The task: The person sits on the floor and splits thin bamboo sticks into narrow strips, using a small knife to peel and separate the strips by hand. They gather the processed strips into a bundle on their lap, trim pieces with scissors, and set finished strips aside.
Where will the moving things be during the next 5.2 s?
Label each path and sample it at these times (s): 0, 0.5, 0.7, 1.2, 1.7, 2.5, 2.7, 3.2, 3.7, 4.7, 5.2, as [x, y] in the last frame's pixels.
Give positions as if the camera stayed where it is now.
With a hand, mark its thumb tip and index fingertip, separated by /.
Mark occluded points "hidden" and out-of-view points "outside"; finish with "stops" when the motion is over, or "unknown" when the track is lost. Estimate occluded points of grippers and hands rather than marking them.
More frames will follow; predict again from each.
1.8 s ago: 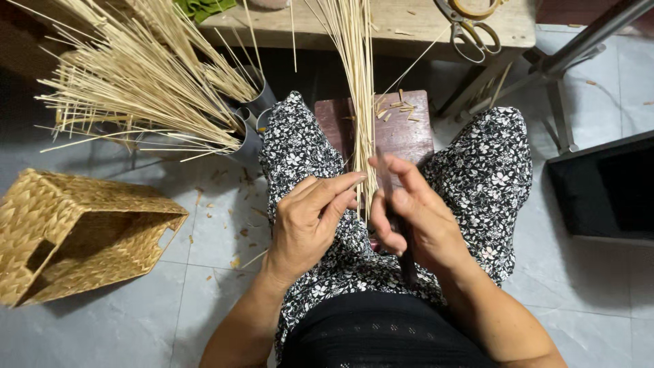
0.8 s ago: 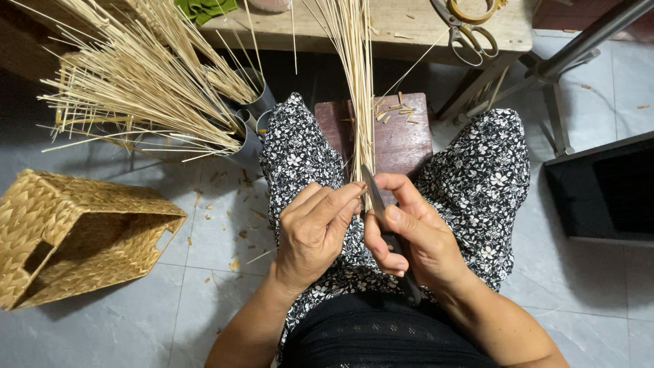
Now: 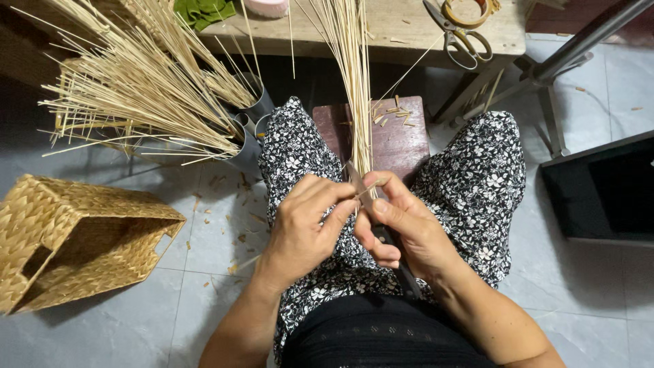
small dark-handled knife: [382, 228] [376, 230] [356, 261] [367, 216] [335, 237] [337, 218] [350, 227] [390, 175] [405, 173] [378, 197] [407, 187]
long thin bamboo strip: [296, 233] [370, 187] [382, 158] [408, 97] [334, 96] [359, 89] [351, 93] [371, 72] [414, 85] [287, 139] [380, 163]
thin split bamboo strip: hidden hidden hidden hidden [329, 104] [347, 112] [345, 109] [359, 98] [353, 111] hidden hidden
left hand: [353, 198]/[352, 186] [368, 174]/[372, 161] [383, 153]/[375, 144] [356, 163]/[350, 150] [354, 58]/[355, 62] [358, 94]/[359, 100] [358, 55]/[362, 62] [365, 102]/[369, 103] [363, 124]/[367, 120] [404, 256]/[425, 245] [425, 265]/[423, 259]
right hand: [380, 198]/[364, 186] [366, 192]/[347, 181] [310, 215]/[314, 223] [342, 174]/[337, 177] [312, 210]/[311, 213] [327, 198]/[326, 201] [332, 207]/[331, 210] [379, 160]/[371, 158] [391, 156]/[391, 161] [357, 192]/[351, 195] [391, 194]/[386, 197]

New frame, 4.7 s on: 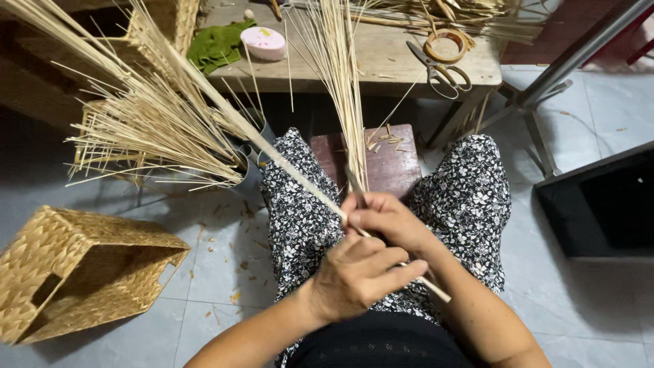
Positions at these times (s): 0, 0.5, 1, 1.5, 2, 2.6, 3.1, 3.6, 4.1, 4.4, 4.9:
small dark-handled knife: [374, 219] [401, 207] [399, 212] [400, 238] [394, 247] [392, 247] [395, 248] [394, 244] [387, 239] [400, 259] [383, 285]
long thin bamboo strip: [286, 166] [374, 186] [207, 204] [193, 175] [191, 166] [193, 167] [194, 166] [194, 166] [198, 157] [257, 143] [295, 141]
left hand: [400, 274]/[420, 261] [421, 282]/[419, 276] [357, 229]/[360, 215] [350, 214]/[352, 203] [361, 207]/[362, 194] [361, 209]/[364, 193] [365, 217]/[370, 196] [367, 221]/[375, 200] [363, 207]/[364, 198] [368, 246]/[349, 236] [366, 277]/[350, 281]
right hand: [354, 214]/[349, 218] [386, 215]/[381, 218] [410, 194]/[373, 172] [406, 226]/[386, 189] [403, 228]/[382, 189] [399, 228]/[381, 192] [402, 226]/[381, 192] [401, 221]/[381, 194] [392, 217]/[377, 196] [404, 248]/[395, 229] [361, 276]/[350, 260]

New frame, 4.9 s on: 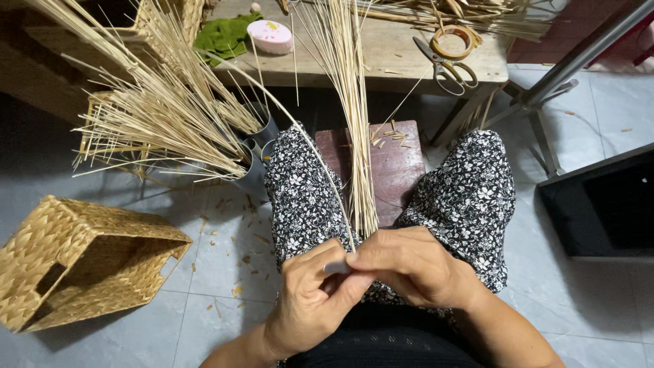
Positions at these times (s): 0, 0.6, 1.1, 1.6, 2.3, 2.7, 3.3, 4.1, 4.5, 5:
small dark-handled knife: [386, 278] [421, 174] [435, 151] [438, 152] [372, 193] [423, 160] [460, 124] [386, 190] [429, 164] [448, 127]
long thin bamboo strip: [301, 133] [403, 149] [417, 141] [434, 131] [378, 147] [371, 174] [366, 170] [383, 136] [324, 161] [313, 146]
thin split bamboo strip: hidden hidden hidden hidden hidden hidden hidden [396, 121] [418, 140] [441, 97]
left hand: [370, 270]/[353, 274] [361, 305]/[335, 307] [313, 305]/[306, 289] [195, 206]/[229, 156] [343, 197]/[350, 196] [323, 222]/[334, 222] [268, 241]/[283, 245] [329, 210]/[340, 210] [317, 186]/[323, 181] [312, 165]/[316, 161]
right hand: [365, 269]/[355, 252] [401, 173]/[408, 135] [419, 146]/[424, 121] [425, 148]/[426, 128] [357, 197]/[355, 158] [408, 150]/[418, 113] [458, 117]/[474, 90] [369, 164]/[366, 168] [432, 116]/[426, 113] [445, 86]/[439, 85]

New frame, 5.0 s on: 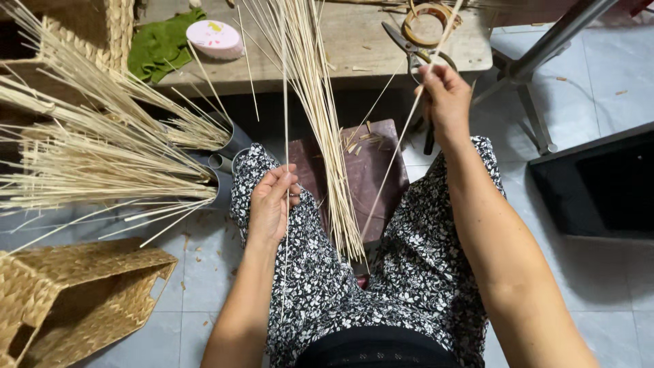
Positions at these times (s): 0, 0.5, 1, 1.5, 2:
small dark-handled knife: [430, 118] [385, 150] [387, 145] [339, 213] [368, 226]
long thin bamboo strip: [286, 153] [317, 156] [326, 198] [308, 253] [300, 250]
thin split bamboo strip: [417, 102] [365, 89] stops
left hand: [287, 175]/[292, 168] [309, 190]/[312, 185] [274, 263]/[278, 262] [288, 192]/[291, 176] [327, 189]/[329, 172]
right hand: [425, 72]/[418, 71] [365, 112]/[357, 108] [372, 122]/[364, 125] [317, 214]/[308, 212] [367, 205]/[342, 180]

